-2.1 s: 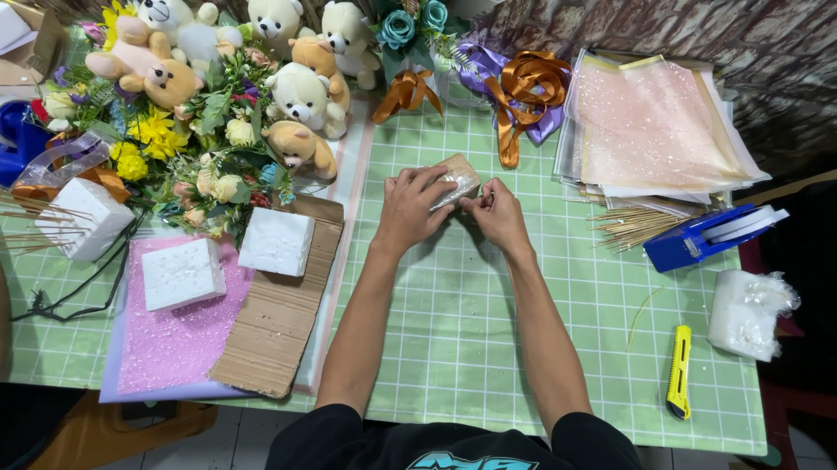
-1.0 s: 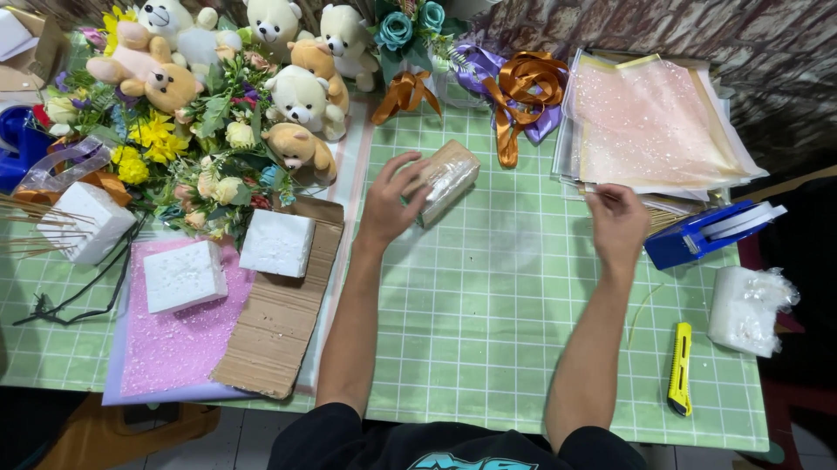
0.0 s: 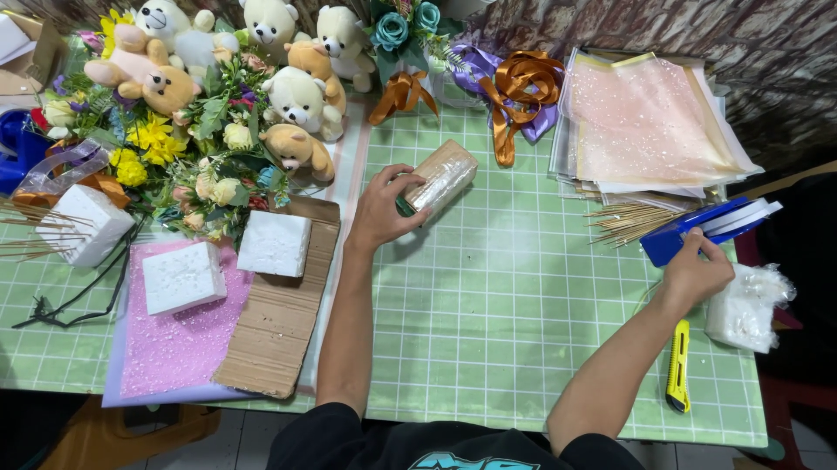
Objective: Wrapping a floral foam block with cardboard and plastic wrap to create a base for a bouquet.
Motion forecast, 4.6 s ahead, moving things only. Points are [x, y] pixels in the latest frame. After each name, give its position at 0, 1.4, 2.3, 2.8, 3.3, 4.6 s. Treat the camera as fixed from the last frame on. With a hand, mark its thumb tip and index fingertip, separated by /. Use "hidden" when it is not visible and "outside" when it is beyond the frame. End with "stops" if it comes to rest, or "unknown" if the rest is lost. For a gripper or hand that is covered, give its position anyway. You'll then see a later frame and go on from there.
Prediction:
cardboard-wrapped floral foam block: [435, 183] [448, 184] stops
left hand: [428, 210]/[422, 182] [432, 213]/[433, 181] [436, 216]/[433, 180] [435, 215]/[437, 195] stops
right hand: [699, 231]/[691, 234] [632, 246]/[635, 248] [447, 208]/[446, 213] [444, 212]/[444, 218] [449, 220]/[452, 209] [443, 214]/[461, 221]

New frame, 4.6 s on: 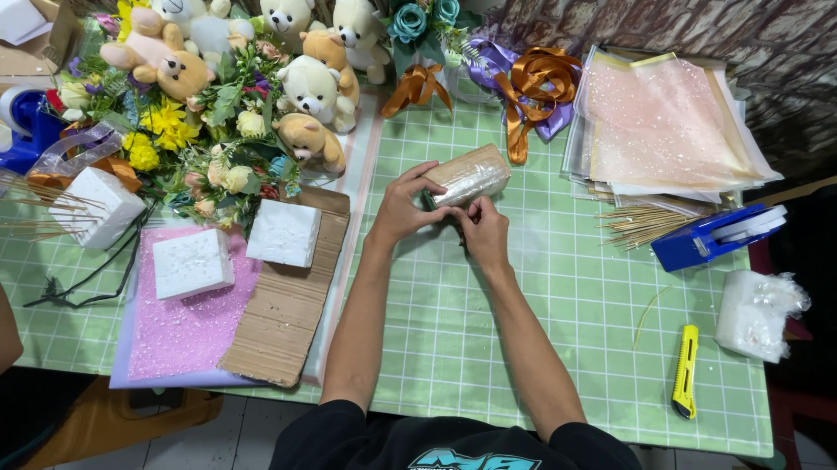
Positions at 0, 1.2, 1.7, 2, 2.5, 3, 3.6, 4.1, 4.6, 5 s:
left hand: [450, 212]/[445, 190] [452, 222]/[456, 194] [452, 222]/[456, 194] [451, 224]/[455, 195] [452, 223]/[456, 196] [452, 224]/[456, 197] [473, 226]/[482, 200] [469, 205]/[477, 192] stops
right hand: [452, 210]/[471, 218] [482, 198]/[518, 178] [506, 195]/[517, 177] [520, 192]/[527, 176] [486, 201]/[518, 178] [484, 204]/[521, 174] [594, 190]/[582, 196] [727, 244]/[719, 252] [720, 240]/[710, 241] [719, 244]/[706, 241]

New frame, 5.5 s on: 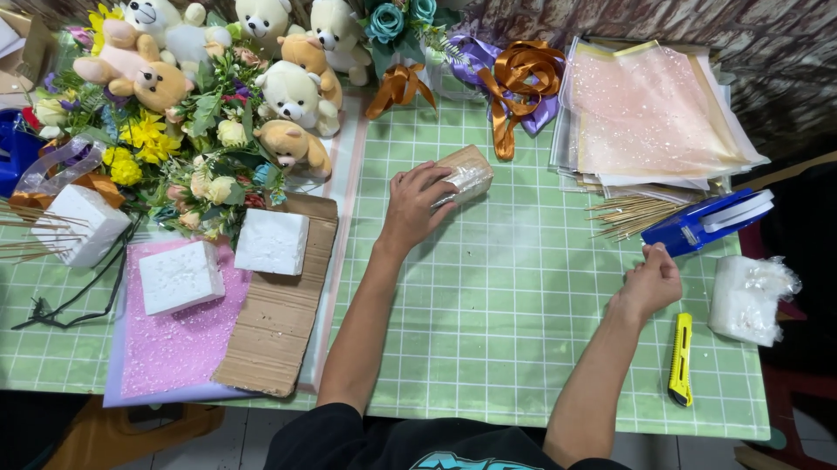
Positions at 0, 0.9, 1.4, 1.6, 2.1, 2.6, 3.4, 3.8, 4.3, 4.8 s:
right hand: [658, 248]/[657, 247] [514, 209]/[513, 210] [468, 195]/[467, 202] [467, 195]/[466, 203] [467, 194]/[466, 202] [465, 194]/[465, 203] [465, 203]/[487, 200] [464, 200]/[489, 205] [460, 208]/[486, 206] [468, 203]/[502, 193]

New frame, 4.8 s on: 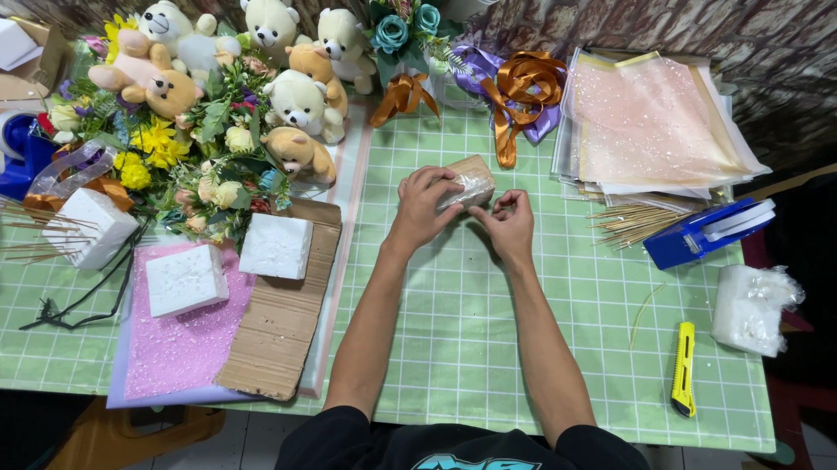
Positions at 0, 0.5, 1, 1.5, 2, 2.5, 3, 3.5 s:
cardboard-wrapped floral foam block: [456, 187] [456, 190] [455, 191] [453, 193] [453, 193] [454, 192] [455, 204] [411, 185]
left hand: [459, 207]/[462, 191] [459, 208]/[463, 190] [461, 211]/[463, 187] [409, 172]/[404, 162] [399, 176]/[381, 188] [429, 224]/[418, 172] [432, 215]/[421, 164] [423, 197]/[385, 160]
right hand: [470, 209]/[503, 200] [479, 201]/[494, 196] [476, 198]/[493, 196] [493, 200]/[503, 195] [489, 194]/[503, 183] [462, 207]/[493, 177] [467, 237]/[477, 183] [424, 239]/[437, 193]

